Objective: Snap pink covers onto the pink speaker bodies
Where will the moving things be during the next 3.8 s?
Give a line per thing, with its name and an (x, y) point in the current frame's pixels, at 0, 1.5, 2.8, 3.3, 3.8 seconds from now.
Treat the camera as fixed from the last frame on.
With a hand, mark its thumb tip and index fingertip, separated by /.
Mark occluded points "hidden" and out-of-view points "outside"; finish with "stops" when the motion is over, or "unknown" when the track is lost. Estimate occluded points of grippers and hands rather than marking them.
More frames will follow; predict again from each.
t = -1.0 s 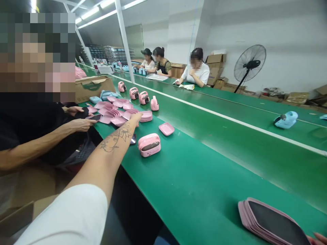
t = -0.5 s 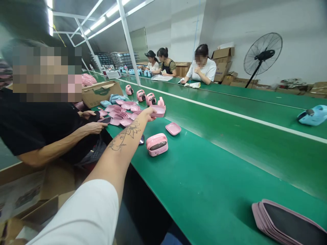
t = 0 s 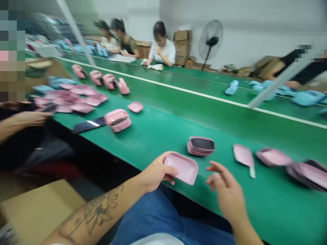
stack of pink covers: (181, 169) (201, 165) stops
unlined pink cover: (181, 167) (202, 162) (203, 163) (203, 162) (191, 168)
left hand: (181, 173)/(180, 158) (191, 166)/(191, 156) (191, 166)/(192, 159) (191, 164)/(194, 161) (177, 167)/(176, 161)
right hand: (216, 174)/(213, 164) (212, 173)/(212, 165) (219, 170)/(213, 159) (218, 169)/(213, 162) (202, 182)/(200, 177)

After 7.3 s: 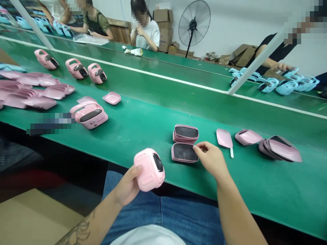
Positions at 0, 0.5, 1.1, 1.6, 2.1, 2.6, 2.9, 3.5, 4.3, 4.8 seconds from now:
pink speaker body with handle: (149, 169) (154, 169) (155, 169) (155, 169) (161, 171) (156, 171) (154, 173) (157, 181) (157, 186) (158, 184)
pink cover with black lining: (185, 152) (187, 151) (186, 153) (186, 150) (180, 153) (164, 167) (162, 173) (165, 182) (163, 188) (164, 188)
left hand: (143, 165)/(156, 161) (147, 162)/(160, 159) (151, 163)/(161, 156) (151, 163)/(160, 153) (157, 165)/(160, 154) (154, 168)/(161, 156) (156, 173)/(161, 158) (159, 184)/(161, 158) (161, 192)/(161, 164) (163, 187)/(164, 166)
right hand: (196, 145)/(197, 150) (198, 146)/(197, 149) (196, 148)/(196, 149) (201, 148)/(201, 151) (191, 160)/(189, 161) (169, 186)/(166, 178) (160, 198)/(162, 172) (159, 217)/(165, 166) (160, 212)/(159, 172) (161, 214)/(162, 169)

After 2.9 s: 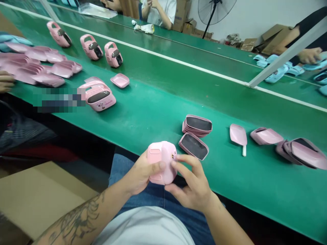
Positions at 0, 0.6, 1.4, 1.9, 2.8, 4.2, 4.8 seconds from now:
pink speaker body with handle: (160, 162) (162, 170) (161, 175) (162, 174) (164, 174) (178, 174) (182, 176)
pink cover with black lining: (169, 163) (171, 172) (169, 178) (171, 177) (172, 177) (175, 188) (177, 192)
left hand: (164, 163)/(169, 148) (167, 174)/(168, 148) (168, 181)/(169, 154) (171, 178)/(171, 156) (173, 178)/(174, 154) (173, 181)/(174, 153) (169, 185)/(172, 155)
right hand: (166, 187)/(171, 162) (164, 204)/(174, 156) (165, 200)/(168, 162) (166, 201)/(171, 159) (166, 202)/(172, 159) (192, 186)/(185, 157) (195, 198)/(187, 162)

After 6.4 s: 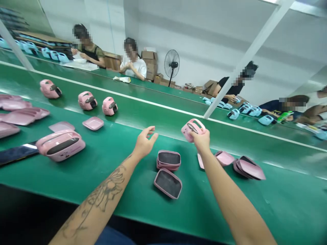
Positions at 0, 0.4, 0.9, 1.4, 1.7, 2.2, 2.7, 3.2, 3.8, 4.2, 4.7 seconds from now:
pink speaker body with handle: (194, 131) (196, 131) (204, 136) stops
pink cover with black lining: (188, 134) (191, 133) (200, 139) stops
pink speaker body with handle: (110, 106) (110, 106) (110, 106) (110, 106) (110, 106) (110, 106) (125, 105) (131, 237) outside outside outside
pink cover with black lining: (168, 182) (168, 182) (169, 183) (171, 185) (172, 182) (205, 155) (211, 156) (186, 226) outside outside outside
left hand: (157, 134)/(156, 128) (157, 165)/(147, 170) (156, 180)/(155, 186) (158, 187)/(159, 187) (156, 179)/(156, 175) (133, 108)/(129, 106) (131, 103)/(129, 103) (122, 210)/(135, 221) outside/(136, 229) outside/(140, 235) outside
right hand: (191, 128)/(196, 127) (193, 131)/(197, 130) (181, 183)/(185, 193) (184, 182)/(186, 191) (185, 179)/(185, 180) (221, 152)/(201, 143) (227, 155)/(204, 143) (216, 219)/(179, 191) outside/(153, 237) outside/(152, 241) outside

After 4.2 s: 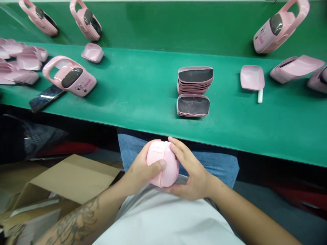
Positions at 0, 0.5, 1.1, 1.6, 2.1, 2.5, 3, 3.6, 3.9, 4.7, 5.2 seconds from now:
pink speaker body with handle: (160, 163) (161, 169) (160, 169) (162, 170) (160, 174) (161, 173) (160, 171) (158, 161) (154, 156) (170, 153) (171, 155)
pink cover with black lining: (170, 165) (170, 172) (168, 172) (170, 174) (168, 179) (168, 179) (166, 179) (161, 172) (155, 167) (164, 168) (164, 170)
left hand: (166, 159)/(163, 143) (170, 168)/(164, 150) (172, 166)/(167, 153) (172, 168)/(167, 153) (172, 170)/(162, 154) (172, 167)/(162, 153) (171, 173)/(161, 148) (166, 179)/(156, 140) (146, 176)/(144, 136) (167, 159)/(159, 137) (168, 162)/(162, 136)
right hand: (165, 192)/(172, 145) (168, 195)/(171, 153) (169, 190)/(168, 153) (166, 194)/(169, 155) (167, 195)/(170, 160) (166, 194)/(170, 158) (165, 201)/(171, 160) (160, 190)/(167, 157) (181, 175)/(192, 143) (183, 159)/(177, 135) (185, 164)/(177, 138)

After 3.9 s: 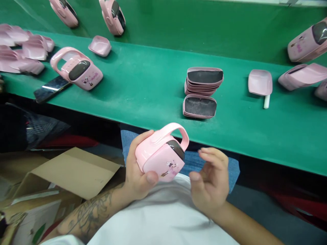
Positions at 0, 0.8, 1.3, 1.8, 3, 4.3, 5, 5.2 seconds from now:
pink speaker body with handle: (161, 154) (177, 151) (178, 154) (187, 159) (182, 174) (188, 166) (170, 144) (168, 139)
pink cover with black lining: (165, 165) (173, 165) (174, 167) (181, 172) hidden hidden (171, 159) (171, 154)
left hand: (155, 173)/(152, 134) (174, 158)/(166, 135) (175, 161)/(169, 135) (179, 168)/(175, 137) (177, 186)/(185, 162) (187, 178)/(188, 153) (147, 122)/(171, 131) unknown
right hand: (187, 174)/(200, 143) (190, 158)/(182, 134) (192, 164)/(183, 137) (197, 174)/(196, 143) (180, 186)/(194, 182) (188, 177)/(197, 170) (189, 152)/(185, 131) (199, 148)/(184, 124)

